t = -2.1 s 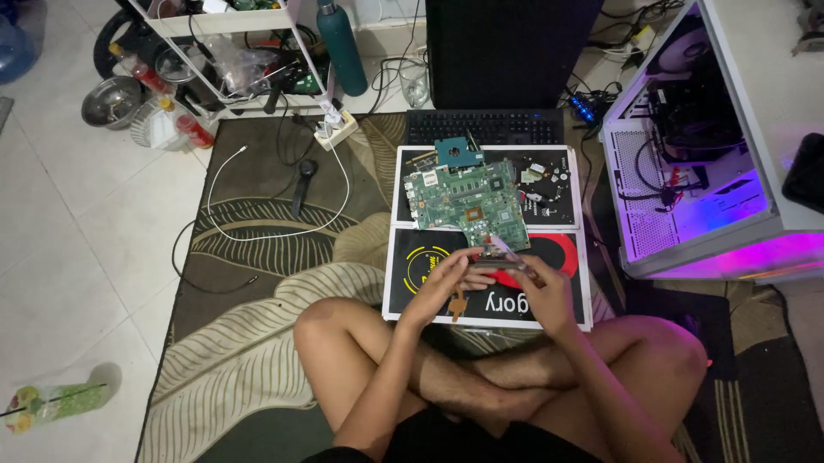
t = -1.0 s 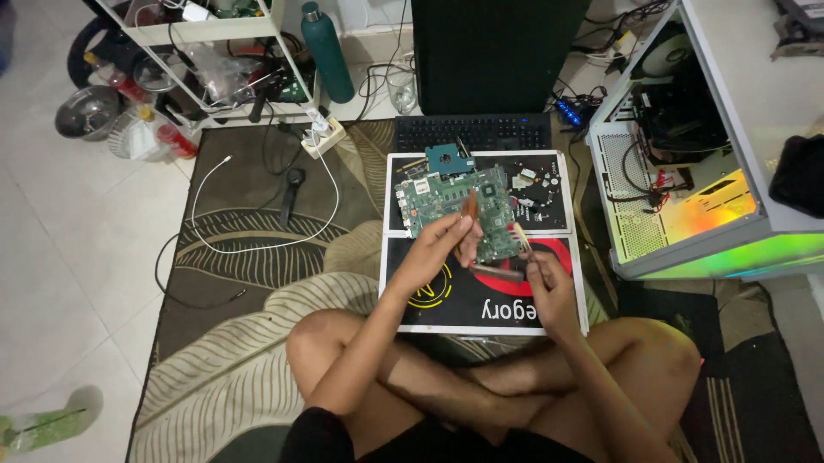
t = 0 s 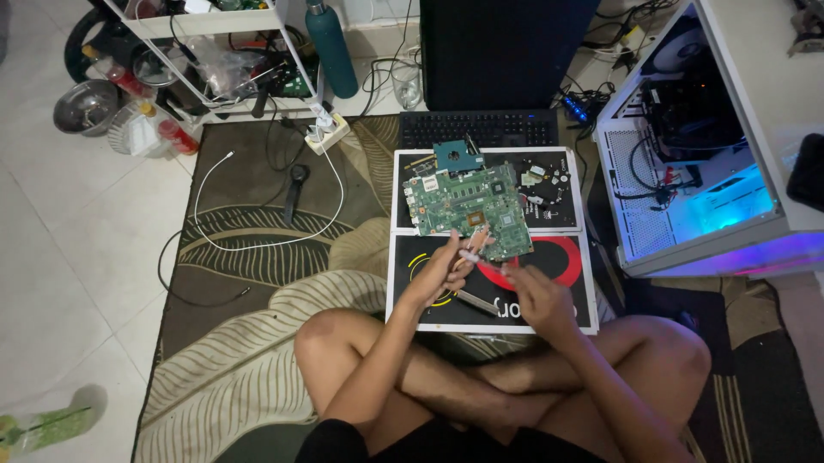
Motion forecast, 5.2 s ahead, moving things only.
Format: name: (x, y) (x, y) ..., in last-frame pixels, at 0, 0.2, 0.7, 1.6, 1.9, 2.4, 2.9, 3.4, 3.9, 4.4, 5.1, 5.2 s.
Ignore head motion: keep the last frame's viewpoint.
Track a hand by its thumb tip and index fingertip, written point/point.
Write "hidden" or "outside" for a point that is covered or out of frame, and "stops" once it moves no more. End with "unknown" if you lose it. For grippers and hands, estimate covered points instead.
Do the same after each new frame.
copper laptop heatsink with heat pipe and fins: (456, 278) (456, 278) (457, 279) (460, 279) (468, 281) (493, 295) (492, 291) (490, 282) stops
toothbrush with red and white bristles: (496, 266) (499, 264) (514, 253) (517, 251) (533, 244) (540, 261) (547, 249) (567, 236) (563, 236) stops
left hand: (454, 233)/(478, 245) (452, 227)/(487, 246) (448, 232)/(485, 252) (444, 229)/(486, 249) (487, 262)/(497, 259) (512, 284)/(507, 273) (513, 284)/(509, 277) (480, 249)/(467, 233) (478, 247)/(477, 238) (485, 254)/(457, 264) (479, 244)/(452, 264) (478, 243)/(451, 263)
right hand: (510, 281)/(505, 276) (511, 277)/(503, 272) (524, 267)/(518, 263) (528, 264)/(524, 258) (542, 260)/(535, 252) (535, 272)/(527, 279) (531, 267)/(534, 263) (549, 258)/(541, 262) stops

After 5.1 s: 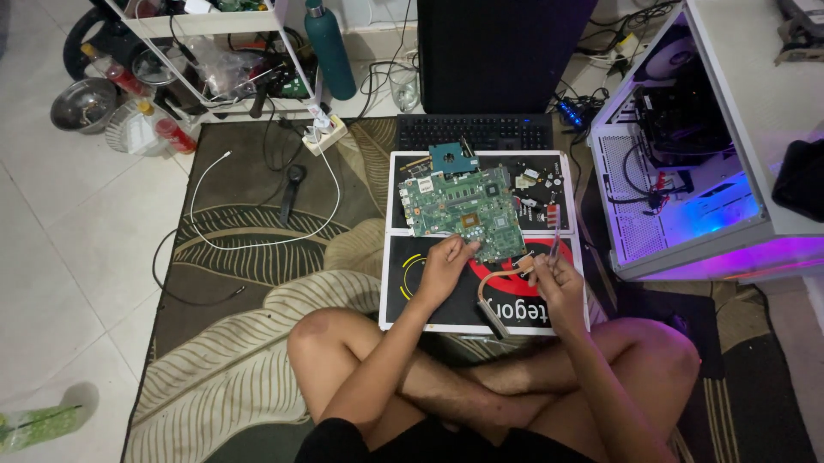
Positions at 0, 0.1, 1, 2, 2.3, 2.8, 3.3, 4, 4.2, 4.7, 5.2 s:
copper laptop heatsink with heat pipe and fins: (484, 283) (484, 283) (483, 284) (472, 240) (456, 232) (452, 234) (463, 239) (459, 238) stops
toothbrush with red and white bristles: (556, 239) (556, 239) (555, 239) (556, 233) (520, 241) (492, 263) (480, 270) (497, 255) (516, 245) (523, 239) (521, 246)
left hand: (476, 245)/(449, 265) (475, 244)/(448, 264) (468, 251)/(477, 251) (478, 273)/(475, 259) (461, 263)/(457, 255) stops
right hand: (541, 261)/(534, 266) (540, 261)/(533, 265) (539, 261)/(534, 268) (548, 258)/(547, 249) (530, 262)/(525, 257) (504, 277)/(499, 270) (494, 283)/(489, 276) (510, 271)/(502, 268) (526, 263)/(521, 256) (532, 263)/(529, 255) (525, 263)/(524, 256)

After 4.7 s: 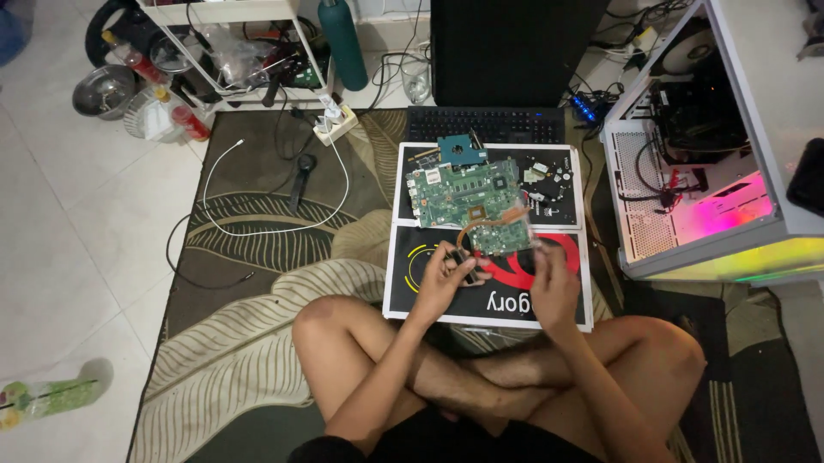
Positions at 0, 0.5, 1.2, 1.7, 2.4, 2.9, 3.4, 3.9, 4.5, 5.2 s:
copper laptop heatsink with heat pipe and fins: (467, 229) (465, 228) (467, 231) (464, 228) (495, 254) (502, 286) (489, 272) (484, 271) (478, 262) (484, 271)
toothbrush with red and white bristles: (532, 234) (529, 241) (529, 247) (510, 247) (563, 241) (569, 241) (555, 234) (523, 267) (482, 284) (527, 262)
left hand: (477, 261)/(466, 256) (474, 259)/(468, 253) (476, 261)/(470, 252) (468, 259)/(463, 253) (481, 271)/(474, 264) (481, 275)/(478, 254) (459, 254)/(467, 247) (455, 253)/(461, 248) (445, 249)/(445, 249) (449, 253)/(449, 251)
right hand: (541, 259)/(538, 251) (534, 258)/(532, 251) (531, 258)/(527, 253) (520, 263)/(516, 256) (556, 258)/(546, 254) (548, 252)/(540, 286) (542, 256)/(540, 247) (538, 289)/(531, 275) (498, 311)/(495, 296) (544, 278)/(536, 267)

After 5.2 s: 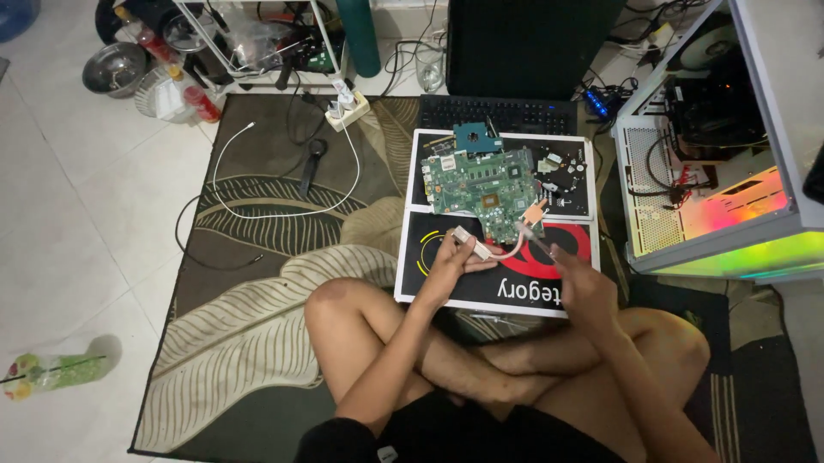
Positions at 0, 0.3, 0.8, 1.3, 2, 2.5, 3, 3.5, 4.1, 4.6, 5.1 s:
copper laptop heatsink with heat pipe and fins: (502, 256) (504, 258) (496, 269) (497, 239) (492, 252) stops
toothbrush with red and white bristles: (546, 248) (582, 225) (546, 239) (583, 221) (530, 235) (533, 234) (534, 237) (534, 244) (539, 241) (539, 241) (548, 235)
left hand: (468, 237)/(467, 236) (473, 238)/(473, 236) (482, 231)/(491, 228) (497, 228)/(507, 218) (493, 234)/(497, 219) (498, 240)/(501, 221) (493, 241)/(498, 220) (497, 244)/(502, 224) stops
right hand: (563, 264)/(554, 254) (593, 254)/(590, 240) (543, 264)/(536, 260) (571, 248)/(559, 256) (542, 252)/(539, 244) (547, 255)/(541, 246) (545, 255)/(539, 249) (548, 264)/(536, 263) (553, 260)/(548, 253) (550, 260)/(544, 253) (562, 257)/(553, 246)

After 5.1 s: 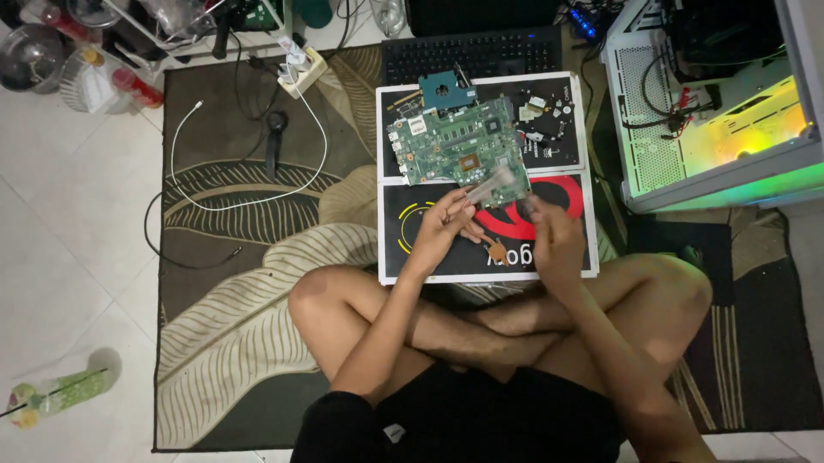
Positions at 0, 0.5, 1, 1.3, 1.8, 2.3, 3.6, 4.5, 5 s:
copper laptop heatsink with heat pipe and fins: (469, 221) (468, 221) (467, 218) (470, 196) (509, 246) (490, 230) (491, 232) (497, 232) (487, 232)
toothbrush with red and white bristles: (521, 194) (525, 189) (557, 175) (565, 175) (563, 188) (518, 241) (531, 223) (520, 233) (547, 209)
left hand: (469, 210)/(472, 187) (470, 209)/(474, 187) (466, 207)/(468, 185) (475, 204)/(475, 164) (504, 227)/(507, 222) (479, 206)/(492, 215) (476, 209)/(491, 211) (481, 219)/(490, 208) (476, 210)/(489, 207)
right hand: (539, 217)/(529, 205) (536, 213)/(531, 205) (559, 206)/(561, 194) (570, 208)/(570, 195) (563, 211)/(562, 202) (535, 232)/(526, 228) (554, 208)/(546, 219) (536, 219)/(538, 226) (563, 202)/(554, 212)

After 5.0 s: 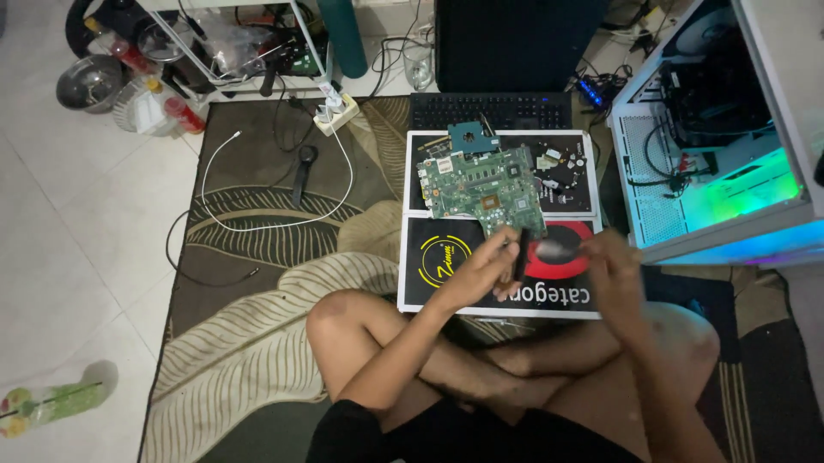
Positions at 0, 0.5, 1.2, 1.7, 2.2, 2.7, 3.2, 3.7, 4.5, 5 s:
toothbrush with red and white bristles: (574, 251) (581, 238) (574, 251) (574, 238) (546, 271) (555, 275) (584, 239) (544, 265) (583, 235) (553, 262)
right hand: (590, 245)/(581, 254) (610, 229)/(597, 244) (594, 241)/(584, 256) (604, 236)/(595, 241) (567, 258)/(564, 261) (570, 265)/(569, 276) (607, 239)/(599, 248) (567, 250)/(561, 258) (607, 237)/(600, 242) (569, 252)/(565, 261)

